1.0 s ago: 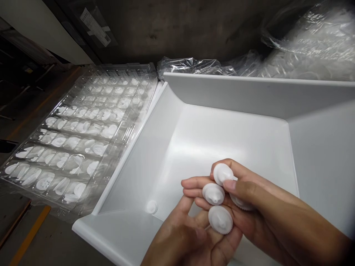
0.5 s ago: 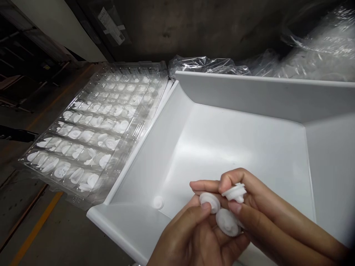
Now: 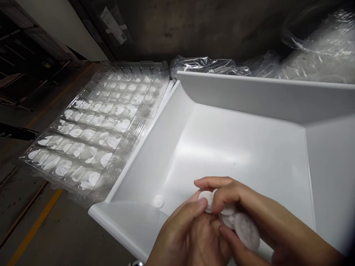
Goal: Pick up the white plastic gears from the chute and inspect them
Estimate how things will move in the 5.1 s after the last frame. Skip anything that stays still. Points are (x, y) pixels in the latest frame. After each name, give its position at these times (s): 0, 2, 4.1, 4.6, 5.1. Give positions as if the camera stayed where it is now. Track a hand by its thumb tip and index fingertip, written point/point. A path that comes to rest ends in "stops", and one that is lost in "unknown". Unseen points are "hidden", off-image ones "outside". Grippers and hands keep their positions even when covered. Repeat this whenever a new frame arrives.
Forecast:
bunch of white plastic gears: (229, 216) hidden hidden (264, 257) (257, 247)
left hand: (211, 197)/(219, 194) (159, 205)/(162, 201) unknown

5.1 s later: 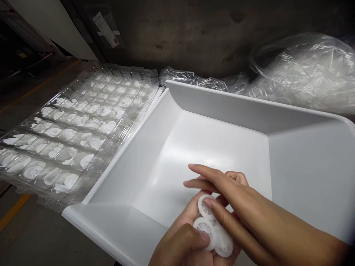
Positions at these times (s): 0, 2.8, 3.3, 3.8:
bunch of white plastic gears: (214, 228) hidden hidden (202, 212)

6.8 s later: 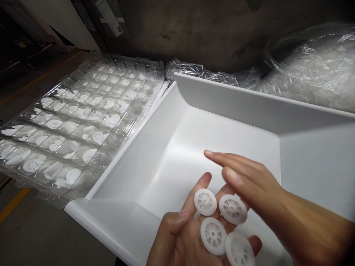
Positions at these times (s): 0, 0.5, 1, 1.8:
bunch of white plastic gears: (222, 223) (221, 222) (217, 214) (218, 191)
left hand: (193, 208)/(211, 172) (187, 204)/(211, 171) (189, 201)/(219, 174) (196, 201)/(248, 194)
right hand: outside/(230, 169) (229, 259)/(211, 175) (227, 257)/(200, 203) (212, 181)/(204, 199)

